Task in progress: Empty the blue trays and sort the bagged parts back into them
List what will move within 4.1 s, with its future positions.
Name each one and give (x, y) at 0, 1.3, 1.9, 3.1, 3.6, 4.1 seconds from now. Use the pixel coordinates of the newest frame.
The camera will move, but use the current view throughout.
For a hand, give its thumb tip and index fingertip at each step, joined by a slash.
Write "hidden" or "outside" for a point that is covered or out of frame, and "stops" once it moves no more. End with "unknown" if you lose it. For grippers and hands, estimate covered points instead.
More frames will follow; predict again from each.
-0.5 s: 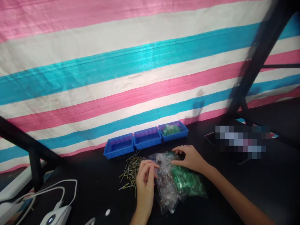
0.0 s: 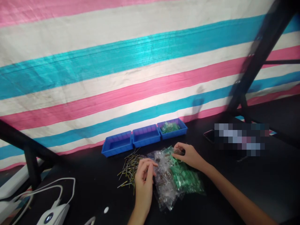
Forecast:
small green bag of parts: (171, 153) (177, 148) (171, 146) (169, 148) (179, 135) (171, 127)
left hand: (153, 164)/(158, 167) (158, 165)/(162, 170) (159, 166)/(161, 166) (155, 164)/(161, 170) (159, 167)/(165, 171) (162, 171)/(169, 174)
right hand: (173, 154)/(176, 154) (177, 150)/(177, 142) (174, 149)/(175, 147) (174, 145)/(176, 149) (184, 136)/(184, 137) (183, 136)/(182, 132)

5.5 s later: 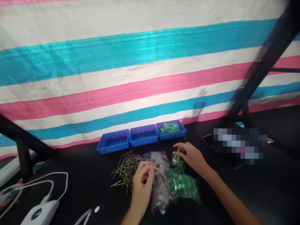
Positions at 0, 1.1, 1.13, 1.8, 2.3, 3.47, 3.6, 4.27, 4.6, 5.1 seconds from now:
small green bag of parts: (177, 159) (168, 162) (166, 164) (162, 172) (173, 147) (169, 128) stops
small green bag of parts: (180, 183) (180, 183) (180, 183) (180, 183) (180, 183) (180, 183) (180, 183) (178, 180) (171, 174) (167, 174)
left hand: (155, 168)/(159, 173) (163, 173)/(156, 160) (163, 173)/(157, 161) (158, 174)/(160, 175) (159, 172)/(162, 177) (159, 172)/(164, 177) (159, 172)/(164, 176) (157, 171)/(161, 175) (157, 170)/(162, 176) (158, 171)/(160, 169)
right hand: (177, 152)/(174, 148) (170, 154)/(166, 147) (169, 157)/(165, 148) (165, 167)/(164, 170) (175, 144)/(174, 147) (179, 141)/(179, 132) (179, 143)/(177, 138) (185, 191)/(170, 163) (179, 180)/(174, 167) (175, 169)/(174, 167)

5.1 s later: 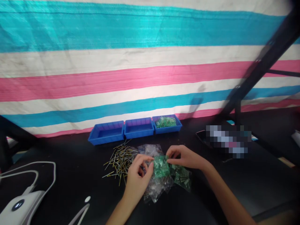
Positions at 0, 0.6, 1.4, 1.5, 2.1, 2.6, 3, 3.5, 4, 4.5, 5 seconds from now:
small green bag of parts: (161, 166) (156, 159) (165, 138) (172, 133) (171, 123) (171, 120) (171, 120) (170, 121) (169, 121) (164, 123) (164, 123)
left hand: (152, 163)/(154, 162) (155, 164)/(153, 166) (151, 161)/(155, 166) (152, 162)/(156, 168) (154, 167)/(163, 176) (148, 163)/(157, 170) (148, 163)/(157, 169) (147, 162)/(156, 167) (144, 160)/(152, 165) (144, 159)/(151, 165) (143, 158)/(150, 165)
right hand: (169, 161)/(168, 159) (160, 159)/(160, 153) (171, 138)/(169, 138) (178, 133)/(176, 134) (178, 127)/(178, 125) (176, 127)/(177, 120) (171, 131)/(171, 125) (178, 121)/(181, 117) (176, 116)/(175, 116) (160, 122)/(157, 121) (159, 126)/(158, 126)

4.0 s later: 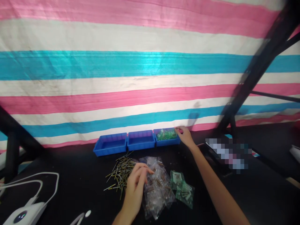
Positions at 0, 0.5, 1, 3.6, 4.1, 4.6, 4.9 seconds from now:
small green bag of parts: (177, 180) (177, 180) (177, 180) (179, 186) (155, 162) (152, 165) (150, 162)
left hand: (147, 170)/(154, 176) (147, 169)/(153, 176) (146, 168)/(152, 176) (144, 168)/(152, 174) (151, 170)/(153, 172) (148, 170)/(149, 169) (146, 170)/(149, 169)
right hand: (176, 129)/(175, 129) (161, 134)/(158, 133) (160, 138)/(159, 139) (171, 184)/(168, 173) (157, 157)/(160, 159) (157, 174)/(152, 164) (155, 164)/(156, 164)

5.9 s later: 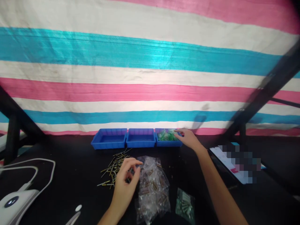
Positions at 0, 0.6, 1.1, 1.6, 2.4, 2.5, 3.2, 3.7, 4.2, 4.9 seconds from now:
small green bag of parts: (186, 206) (186, 206) (186, 206) (184, 205) (149, 166) (147, 166) (147, 169) (175, 133) (166, 134) (164, 136)
left hand: (139, 167)/(142, 166) (143, 171)/(147, 172) (140, 169)/(145, 171) (142, 175)/(148, 179) (147, 174)/(145, 163) (146, 172)/(146, 167) (143, 172)/(146, 168) (142, 171)/(146, 171) (141, 172)/(145, 171) (139, 170)/(144, 169)
right hand: (174, 134)/(174, 132) (172, 140)/(172, 134) (181, 172)/(175, 151) (196, 221)/(179, 190) (152, 171)/(153, 164) (149, 170)/(150, 164) (152, 169)/(153, 169) (179, 130)/(179, 130) (170, 132)/(169, 138) (168, 137)/(165, 135)

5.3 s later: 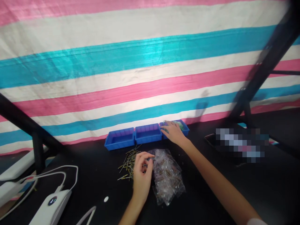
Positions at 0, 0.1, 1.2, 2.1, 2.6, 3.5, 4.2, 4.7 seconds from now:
small white disc: (106, 199) (106, 199) (106, 199) (106, 200) (106, 201) (102, 203) (110, 221) hidden
left hand: (152, 159)/(155, 158) (151, 159)/(154, 158) (151, 159)/(154, 158) (117, 187)/(119, 182) (104, 202)/(101, 193) (67, 223)/(71, 218) (85, 209)/(89, 206) unknown
right hand: (162, 130)/(161, 128) (164, 128)/(163, 127) (165, 136)/(164, 133) (157, 138)/(156, 135) (156, 142)/(152, 140) (106, 209)/(93, 189) outside/(103, 165) unknown

